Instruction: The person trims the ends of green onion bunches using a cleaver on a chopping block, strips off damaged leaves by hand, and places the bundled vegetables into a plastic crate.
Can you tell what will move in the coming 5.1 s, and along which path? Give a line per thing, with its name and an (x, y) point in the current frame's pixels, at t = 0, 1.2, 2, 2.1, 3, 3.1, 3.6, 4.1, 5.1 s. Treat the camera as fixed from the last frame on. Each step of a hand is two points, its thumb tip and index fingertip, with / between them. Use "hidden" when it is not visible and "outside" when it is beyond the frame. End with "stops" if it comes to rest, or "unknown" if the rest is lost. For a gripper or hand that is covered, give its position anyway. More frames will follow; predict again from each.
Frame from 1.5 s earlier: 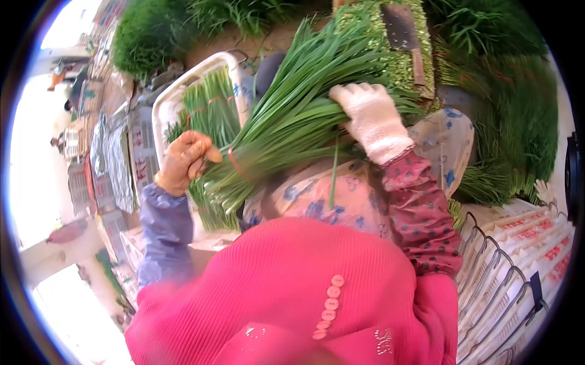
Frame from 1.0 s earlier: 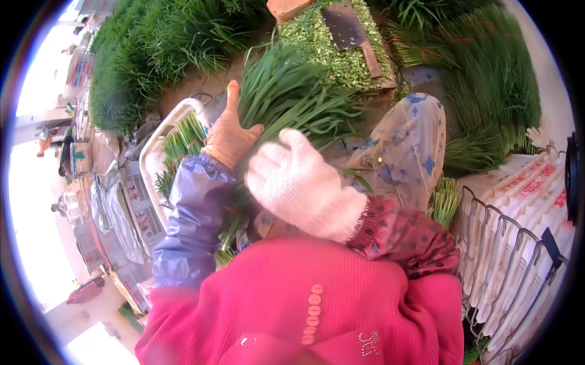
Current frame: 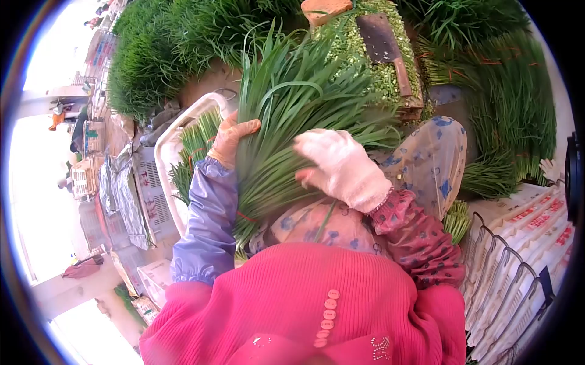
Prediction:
green onion bunch with red tie: (288, 141) (292, 146) (311, 147) (315, 146) (288, 136) (288, 140) (287, 140) (286, 162) (284, 181)
left hand: (255, 122)/(259, 109) (263, 123)/(265, 102) (304, 144)/(272, 75) (304, 142)/(278, 75) (267, 118)/(265, 96) (268, 120)/(266, 96) (278, 118)/(275, 91) (264, 115)/(234, 83) (268, 229)/(262, 173)
right hand: (307, 177)/(296, 150) (355, 84)/(364, 75) (388, 39)/(396, 38) (398, 54)/(407, 42) (314, 177)/(293, 127) (304, 135)/(308, 102) (301, 78)/(299, 80) (322, 102)/(315, 110) (332, 175)/(292, 141)

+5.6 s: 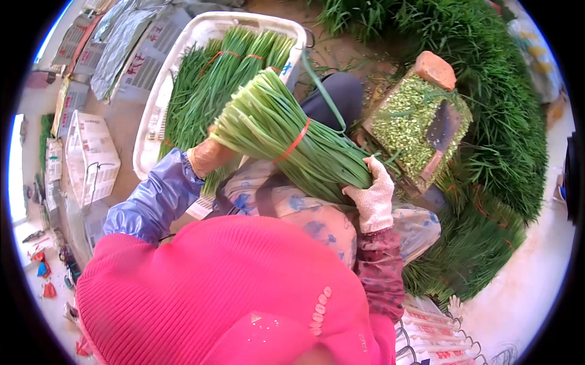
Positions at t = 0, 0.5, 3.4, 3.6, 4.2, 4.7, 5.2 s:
green onion bunch with red tie: (306, 151) (307, 91) hidden hidden hidden (307, 86) (316, 75)
left hand: (213, 123)/(257, 102) (271, 61)/(290, 56) unknown
right hand: (344, 190)/(361, 160) (354, 189)/(373, 157) (397, 75)/(398, 65) (360, 103)/(365, 86) (400, 131)/(403, 127) (357, 162)/(366, 138) (346, 156)/(373, 127)

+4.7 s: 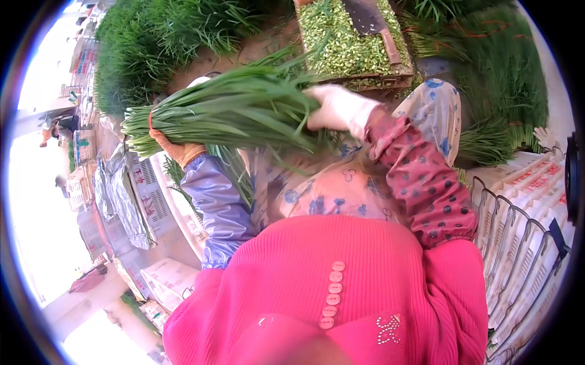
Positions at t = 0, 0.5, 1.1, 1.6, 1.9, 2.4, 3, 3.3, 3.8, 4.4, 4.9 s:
green onion bunch with red tie: (224, 114) (226, 99) (220, 106) (169, 116) (214, 89) (107, 97) (95, 160) (114, 213) (193, 180) (205, 176) (209, 182)
left hand: (149, 135)/(153, 113) (157, 126)/(164, 112) (147, 139)/(150, 115) (153, 135)/(172, 63) (234, 164)/(179, 30) (116, 85)/(103, 72) (89, 147)/(86, 142) (118, 210)/(100, 202) (182, 165)/(168, 165) (192, 152)/(176, 160) (192, 152)/(185, 152)
right hand: (310, 117)/(301, 93) (293, 123)/(293, 82) (312, 157)/(301, 132) (271, 129)/(236, 46) (310, 116)/(306, 61) (228, 115)/(216, 79) (203, 88)/(178, 59) (269, 91)/(259, 72) (274, 88)/(261, 71) (268, 89)/(253, 68) (245, 89)/(240, 68)

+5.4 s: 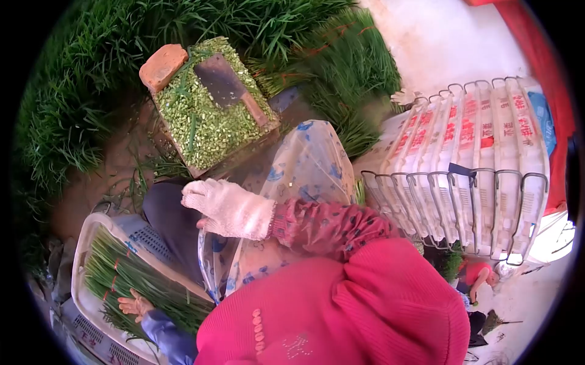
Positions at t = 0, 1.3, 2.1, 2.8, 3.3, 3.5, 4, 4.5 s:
green onion bunch with red tie: hidden (330, 62) (326, 64) (306, 83) (285, 102) stops
green onion bunch with red tie: hidden hidden hidden (378, 52) (371, 45) (373, 49) (326, 69) (319, 73)
left hand: (125, 291)/(115, 298) (189, 128)/(180, 119) (312, 86)/(295, 83) (280, 64)/(282, 66) (259, 91)/(257, 96) (274, 97)/(256, 111) (304, 105)/(292, 111) (305, 111)/(294, 112)
right hand: (203, 228)/(185, 203) (319, 76)/(326, 67) (333, 69)/(334, 62) (375, 54)/(384, 51) (367, 48)/(376, 48) (367, 52)/(375, 51) (332, 74)/(340, 68) (318, 77)/(326, 67)

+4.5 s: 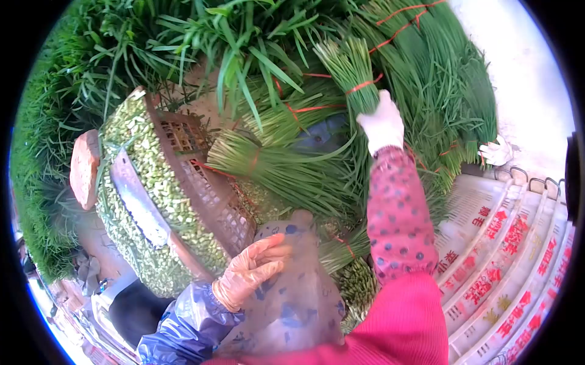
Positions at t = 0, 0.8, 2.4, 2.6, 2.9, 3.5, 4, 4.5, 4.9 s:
green onion bunch with red tie: (366, 109) hidden (157, 359) (148, 362) hidden (123, 262) (118, 289) (121, 277) (118, 273)
cleaver with wooden handle: (146, 208) (146, 208) (146, 208) (146, 208) (146, 208) (146, 208) (143, 206) (133, 210) (141, 279)

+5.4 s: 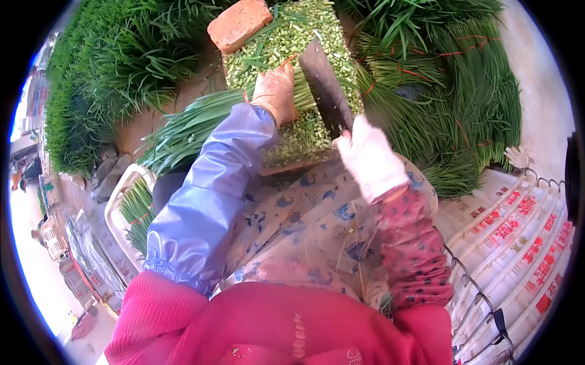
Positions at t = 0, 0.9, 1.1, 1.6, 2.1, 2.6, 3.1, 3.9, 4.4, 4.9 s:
green onion bunch with red tie: (229, 114) (220, 116) (215, 121) (218, 128) (212, 131) (228, 120) (202, 130) (218, 91) (156, 208) (189, 245)
cleaver with wooden handle: (327, 89) (303, 54) (296, 51) stops
left hand: (292, 113)/(285, 66) (294, 85)/(292, 73) (295, 88)/(292, 76) (298, 87)/(294, 72) (300, 86)/(295, 67) (304, 79)/(297, 58) (274, 172)/(286, 148) (229, 98)/(227, 69) (100, 210)/(103, 185) (185, 304)/(190, 285)
right hand: (342, 135)/(355, 132) (314, 79)/(322, 68) (204, 134)/(197, 130) (173, 126)/(167, 125) (175, 139)/(177, 129) (104, 60)/(106, 41) (264, 96)/(249, 87) (241, 139)/(254, 106) (234, 174)/(208, 139) (203, 208)/(182, 191)

